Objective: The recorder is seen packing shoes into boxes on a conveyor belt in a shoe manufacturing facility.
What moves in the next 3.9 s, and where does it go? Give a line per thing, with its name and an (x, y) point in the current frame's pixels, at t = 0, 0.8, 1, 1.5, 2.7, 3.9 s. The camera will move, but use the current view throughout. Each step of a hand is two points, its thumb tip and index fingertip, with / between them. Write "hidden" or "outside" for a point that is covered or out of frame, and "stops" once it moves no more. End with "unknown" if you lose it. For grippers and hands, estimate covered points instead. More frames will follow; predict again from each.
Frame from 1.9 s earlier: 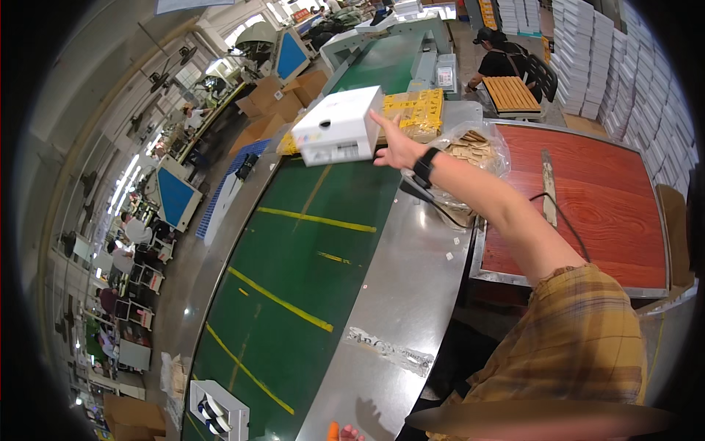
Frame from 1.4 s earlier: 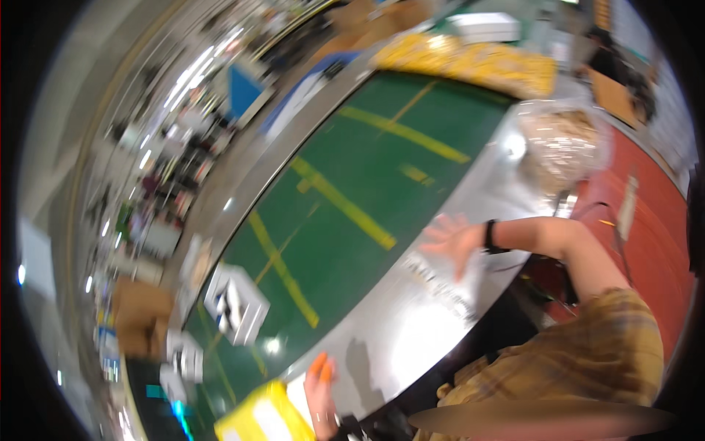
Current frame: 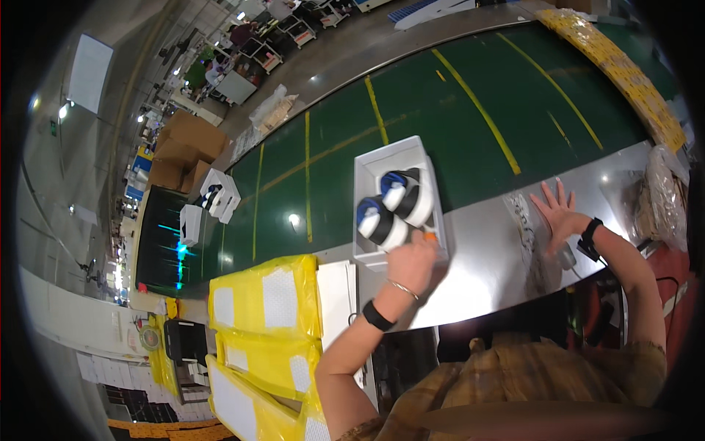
white shoebox base: (397, 202) (450, 244) (440, 248) (454, 234) (435, 256) (391, 280)
white GEOX shoebox lid: hidden hidden hidden hidden (555, 203) (531, 216)
black sneaker with white sole: (405, 196) (452, 299) (527, 225) (628, 210) (617, 216) (617, 216)
black sneaker with white sole: (381, 224) (443, 254) (536, 164) (594, 197) (582, 216) (582, 216)
left hand: (429, 249)/(425, 250) (495, 299)/(494, 287) (495, 304)/(491, 283) (483, 301)/(471, 301) (469, 311)/(461, 308) (370, 316)/(367, 305)
right hand: (551, 259)/(535, 196) (478, 256)/(463, 246) (576, 185)/(559, 155) (588, 258)/(594, 219) (596, 247)/(597, 230) (414, 328)/(399, 300)

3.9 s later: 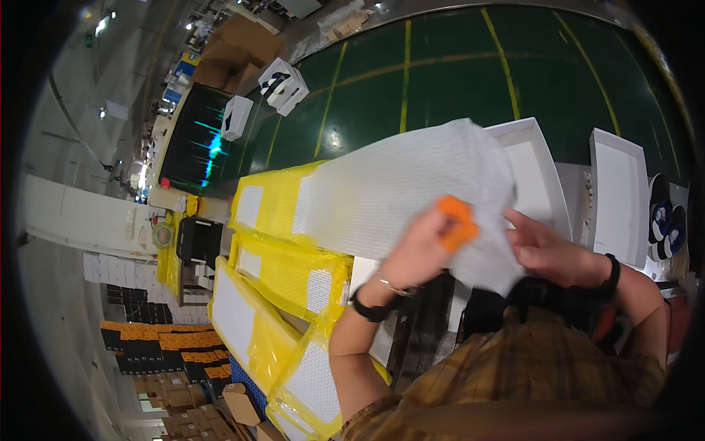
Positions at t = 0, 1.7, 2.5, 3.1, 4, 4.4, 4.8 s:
black sneaker with white sole: (675, 229) (668, 234) (583, 181) (468, 216) (459, 218) hidden hidden
white tissue paper sheet: (413, 198) (500, 192) (462, 198) (443, 204) (498, 185) (511, 184) (511, 187)
left hand: (465, 230)/(463, 218) (370, 228)/(354, 214) (357, 228)/(338, 216) (406, 215)/(409, 198) (445, 221)/(449, 189) (491, 229)/(485, 179) (496, 231)/(484, 192)
right hand: (515, 255)/(496, 223) (664, 235)/(671, 219) (601, 179)/(602, 161) (473, 216)/(476, 199) (512, 220)/(511, 178) (571, 236)/(586, 190) (630, 247)/(643, 227)

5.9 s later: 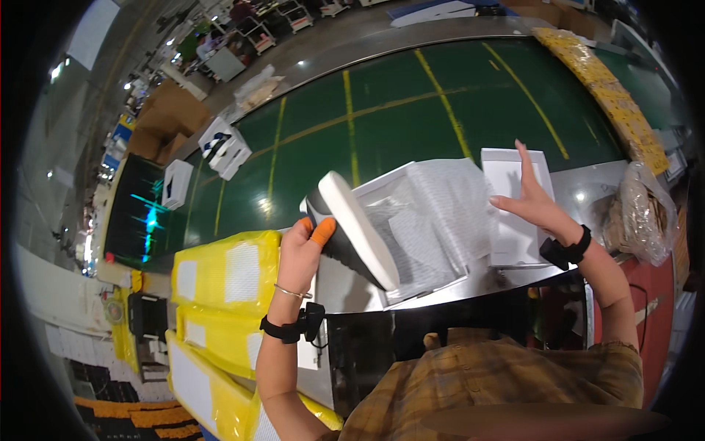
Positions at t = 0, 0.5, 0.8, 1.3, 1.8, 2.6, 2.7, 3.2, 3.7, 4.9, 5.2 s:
white GEOX shoebox lid: (518, 207) (518, 207) (518, 207) (518, 207) (518, 207) (518, 207) (518, 207) (518, 207) (518, 207) (462, 203) (405, 235)
black sneaker with white sole: (350, 232) (417, 219) (378, 226) (368, 228) (360, 236) (411, 227) (407, 227) (404, 233) hidden hidden hidden
white tissue paper sheet: (432, 226) (449, 226) (437, 225) (424, 228) (426, 233) (438, 227) (438, 227) (431, 225) (382, 240) (349, 236) (349, 236)
left hand: (333, 220)/(333, 227) (405, 202)/(400, 213) (357, 205)/(357, 218) (343, 203)/(342, 213) (336, 209)/(336, 222) (399, 202)/(399, 215) (394, 201)/(394, 214) (361, 206)/(365, 205) (359, 242)/(360, 219) (389, 245)/(379, 204) (380, 264)/(346, 224)
right hand: (492, 204)/(516, 139) (491, 217)/(493, 212) (486, 224)/(491, 191) (451, 241)/(435, 216) (435, 221)/(427, 227) (477, 265)/(471, 245) (476, 286)/(468, 270) (446, 268)/(437, 261) (393, 295)/(386, 286) (531, 233)/(522, 190) (445, 247)/(437, 224)

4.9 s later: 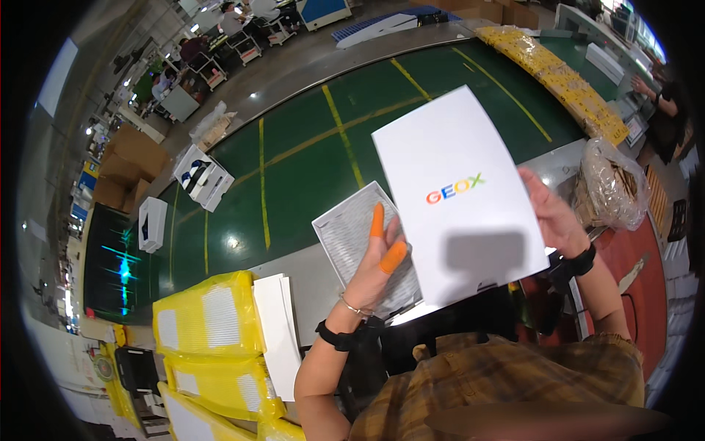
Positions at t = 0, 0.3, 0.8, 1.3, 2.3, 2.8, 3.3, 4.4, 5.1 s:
white shoebox base: (363, 248) (363, 248) (371, 263) (393, 262) (574, 61) stops
white GEOX shoebox lid: (457, 196) (405, 238) (368, 255) (385, 252) (580, 54) stops
open white shoebox with sneakers: (203, 178) (203, 178) (203, 178) (203, 178) (203, 178) (203, 178) (203, 178) (212, 166) (212, 167)
left hand: (406, 241)/(383, 208) (392, 267)/(348, 236) (344, 283)/(335, 265) (334, 281)/(354, 276) (353, 294)/(355, 288) (365, 302)/(344, 285) (338, 313)/(338, 294) (230, 207)/(215, 189) (228, 207)/(220, 191)
right hand: (530, 204)/(512, 172) (450, 239)/(435, 221) (387, 241)/(390, 212) (410, 264)/(410, 260) (436, 227)/(426, 201) (440, 259)/(426, 212) (440, 257)/(426, 211) (441, 272)/(422, 225) (440, 272)/(421, 227)

